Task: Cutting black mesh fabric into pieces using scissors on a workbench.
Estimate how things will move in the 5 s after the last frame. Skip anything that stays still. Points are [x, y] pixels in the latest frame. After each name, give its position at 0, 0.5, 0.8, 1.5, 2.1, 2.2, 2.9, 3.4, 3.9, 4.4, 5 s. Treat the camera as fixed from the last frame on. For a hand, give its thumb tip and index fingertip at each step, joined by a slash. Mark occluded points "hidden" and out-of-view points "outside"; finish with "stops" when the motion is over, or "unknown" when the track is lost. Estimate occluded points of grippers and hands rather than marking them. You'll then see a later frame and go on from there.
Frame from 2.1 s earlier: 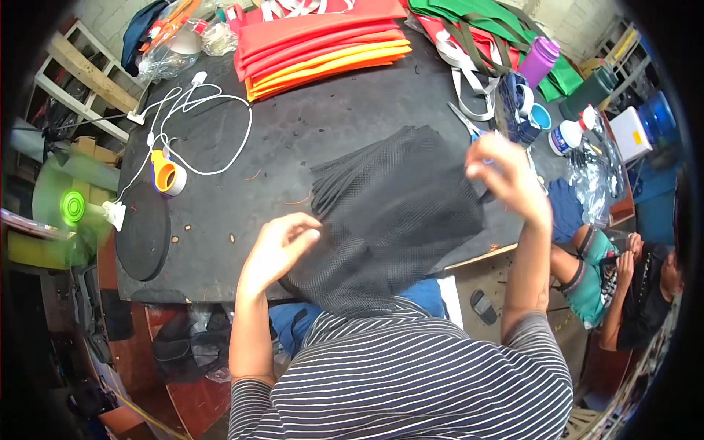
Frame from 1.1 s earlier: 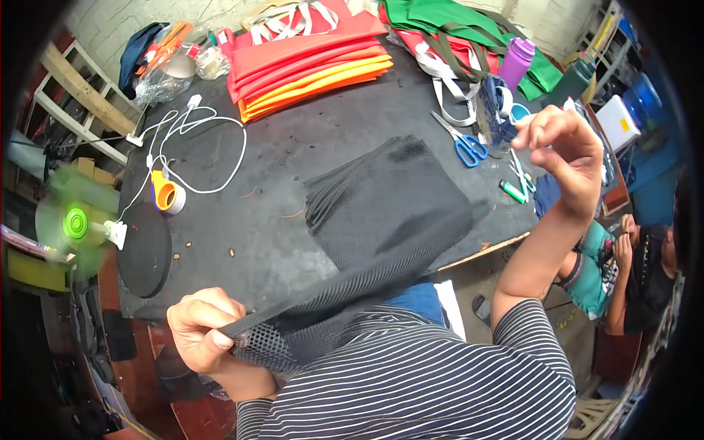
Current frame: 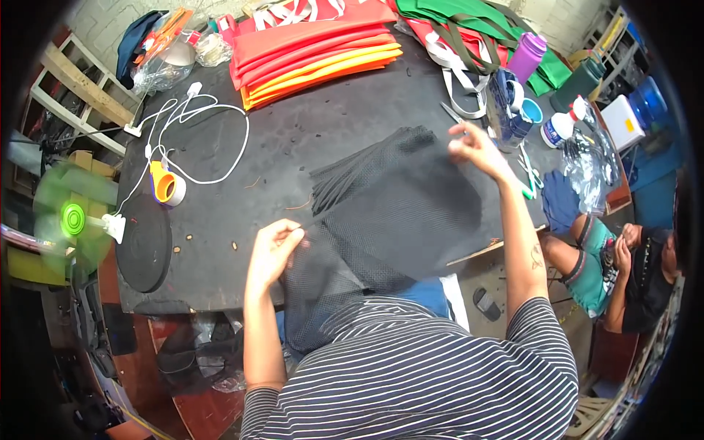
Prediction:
blue-handled scissors: [459, 121] [459, 121] [459, 121] [459, 121] [459, 121] [459, 121] [459, 121] [465, 131] [364, 215] [321, 241] [325, 247]
long black mesh fabric: [368, 236] [363, 225] [363, 209] [369, 204] [372, 240] [367, 240] [369, 227] [358, 239] [342, 247] [327, 257] [326, 258]
left hand: [303, 232]/[304, 233] [265, 208]/[272, 211] [285, 220]/[286, 219] [257, 209]/[262, 208] [307, 240]/[309, 243] [310, 234]/[311, 238] [304, 226]/[309, 218] [310, 217]/[311, 221] stops
right hand: [451, 146]/[452, 135] [458, 140]/[447, 132] [480, 170]/[448, 142] [490, 147]/[445, 123] [467, 205]/[458, 197] [465, 204]/[456, 195] [450, 177]/[421, 144] [474, 153]/[482, 138] [411, 245]/[405, 247] [362, 255]/[366, 267] [358, 265]/[367, 270]

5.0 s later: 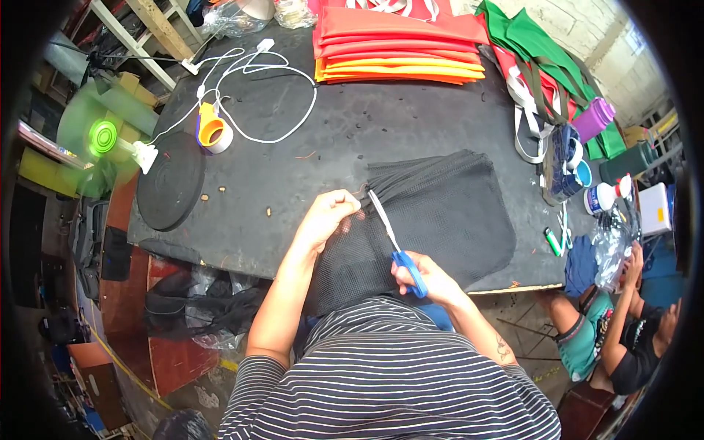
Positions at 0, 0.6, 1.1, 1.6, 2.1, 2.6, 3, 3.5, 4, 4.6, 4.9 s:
blue-handled scissors: [398, 252] [395, 253] [398, 254] [480, 139] [641, 135] [555, 117] [563, 169] [489, 127] [476, 125] [575, 185] [552, 225]
long black mesh fabric: [361, 253] [356, 256] [350, 260] [389, 245] [437, 233] [412, 238] [405, 230] [405, 226] [405, 224] [418, 227] [407, 251]
left hand: [356, 205]/[359, 209] [360, 205]/[362, 211] [361, 205]/[361, 211] [386, 202]/[390, 200] [374, 258]/[371, 257] [355, 207]/[373, 199] [343, 223]/[372, 217] [350, 229]/[373, 222] [351, 227]/[376, 219] [344, 218]/[361, 205] [349, 213]/[358, 216]
right hand: [392, 269]/[397, 277] [393, 267]/[397, 277] [389, 271]/[396, 277] [446, 174]/[452, 147] [617, 142]/[615, 119] [527, 141]/[535, 123] [543, 187]/[548, 171] [476, 147]/[489, 142] [475, 146]/[485, 134] [548, 200]/[559, 192] [540, 237]/[549, 230]

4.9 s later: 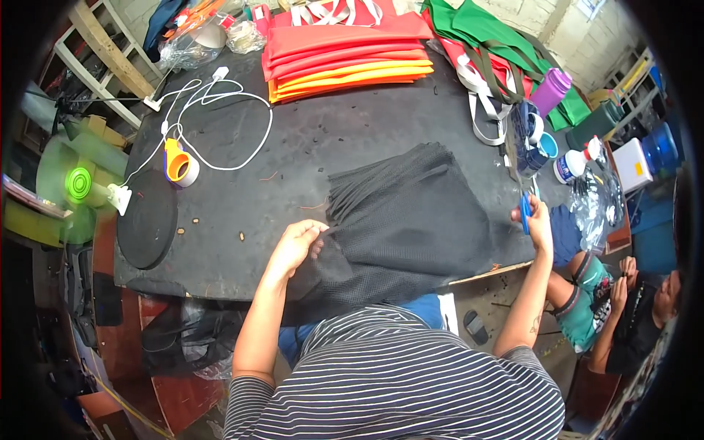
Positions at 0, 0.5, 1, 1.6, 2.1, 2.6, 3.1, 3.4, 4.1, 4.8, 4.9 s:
blue-handled scissors: [523, 200] [448, 174] [390, 267] [375, 262] [377, 263] [374, 264] [375, 266] [380, 200] outside [499, 110] [476, 126]
long black mesh fabric: [380, 253] [367, 252] [348, 266] [342, 271] [338, 273] [335, 276] [331, 277] [326, 278] [356, 198] [369, 244] [366, 250]
left hand: [316, 226]/[327, 227] [331, 224]/[332, 231] [330, 224]/[332, 228] [332, 225]/[336, 229] [329, 225]/[331, 230] [328, 226]/[329, 233] [327, 228]/[328, 234] [325, 223]/[324, 227] [239, 261]/[253, 267] [317, 232]/[317, 234] [326, 225]/[328, 224]
right hand: [513, 215]/[521, 206] [435, 171]/[440, 170] [394, 275]/[399, 294] [374, 270]/[381, 287] [372, 274]/[382, 286] [371, 277]/[384, 288] [369, 284]/[381, 289] [349, 245]/[360, 221] outside [479, 139]/[486, 123] [463, 142]/[472, 132]

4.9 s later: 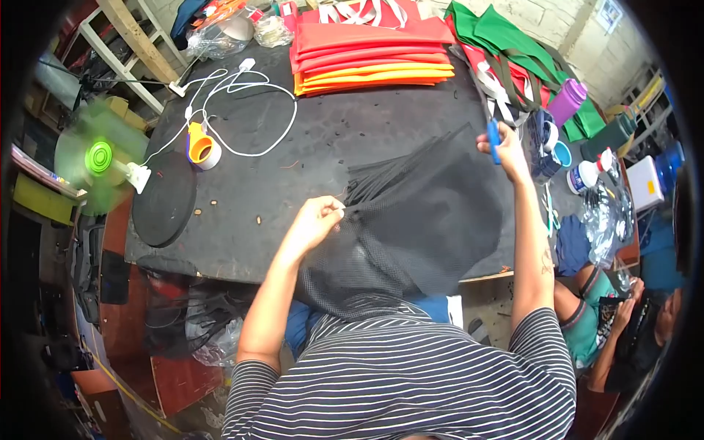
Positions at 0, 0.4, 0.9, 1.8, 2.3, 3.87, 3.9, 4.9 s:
blue-handled scissors: [492, 130] [436, 216] [401, 249] [395, 252] [395, 250] [590, 89] [603, 96] [419, 233]
long black mesh fabric: [380, 242] [361, 253] [357, 266] [353, 267] [352, 268] [400, 205] [404, 207] [366, 252]
left hand: [343, 215]/[345, 214] [350, 213]/[351, 214] [353, 210]/[357, 215] [353, 216]/[358, 220] [350, 214]/[355, 218] [342, 228]/[348, 231] [347, 237]/[353, 235] [355, 219]/[352, 219]
right hand: [479, 144]/[488, 136] [441, 227]/[437, 246] [400, 255]/[404, 276] [392, 261]/[397, 278] [391, 260]/[397, 276] [568, 97]/[555, 74] [587, 105]/[572, 76] [416, 243]/[417, 262]

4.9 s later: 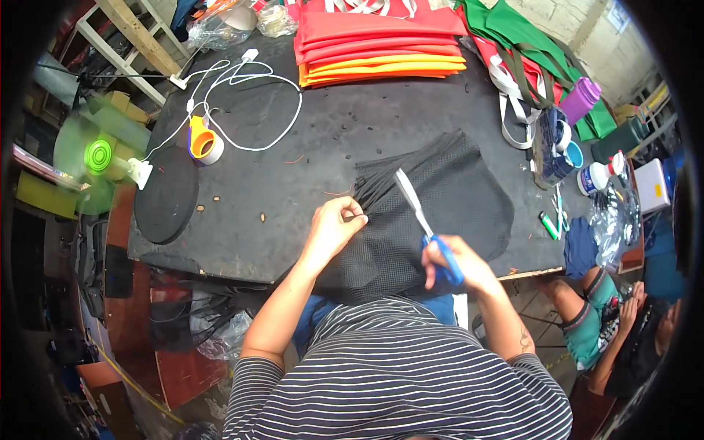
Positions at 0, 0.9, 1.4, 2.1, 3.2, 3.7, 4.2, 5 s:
blue-handled scissors: [430, 235] [399, 251] [403, 251] [396, 255] [450, 148] [639, 149] [496, 143] [474, 188]
long black mesh fabric: [374, 251] [362, 257] [361, 259] [351, 260] [374, 245] [471, 256] [401, 239] [393, 242]
left hand: [362, 217]/[359, 217] [359, 212]/[364, 217] [355, 205]/[361, 215] [349, 210]/[350, 207] [362, 195]/[366, 204] [400, 284]/[408, 255] [364, 222]/[360, 224] [382, 202]/[375, 202]
right hand: [426, 246]/[426, 265] [395, 257]/[403, 277] [392, 263]/[403, 275] [389, 277]/[416, 270] [414, 192]/[422, 173] [633, 176]/[615, 142] [481, 161]/[492, 155] [445, 217]/[459, 202]

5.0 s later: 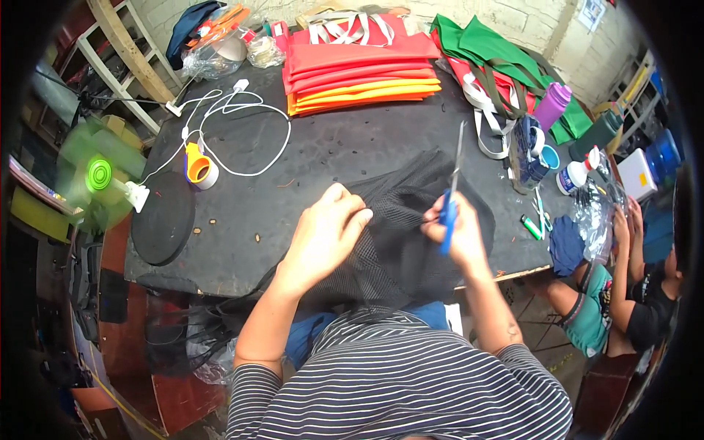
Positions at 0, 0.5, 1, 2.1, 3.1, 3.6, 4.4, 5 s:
blue-handled scissors: [451, 196] [408, 104] [453, 197] [406, 254] [386, 268] [379, 269] [418, 173] [610, 141]
long black mesh fabric: [380, 251] [383, 252] [372, 244] [352, 266] [341, 274] [337, 275] [353, 252] [469, 260]
left hand: [367, 213]/[360, 214] [366, 201]/[363, 226] [327, 210]/[329, 228] [347, 229]/[349, 237] [340, 231]/[344, 238] [340, 232]/[344, 238] [360, 214]/[365, 204] [404, 284]/[402, 271]
right hand: [427, 225]/[439, 210] [402, 135]/[418, 128] [437, 234]/[446, 209] [405, 267]/[409, 279] [376, 284]/[390, 291] [374, 284]/[383, 290] [389, 207]/[398, 194] [596, 163]/[576, 132]

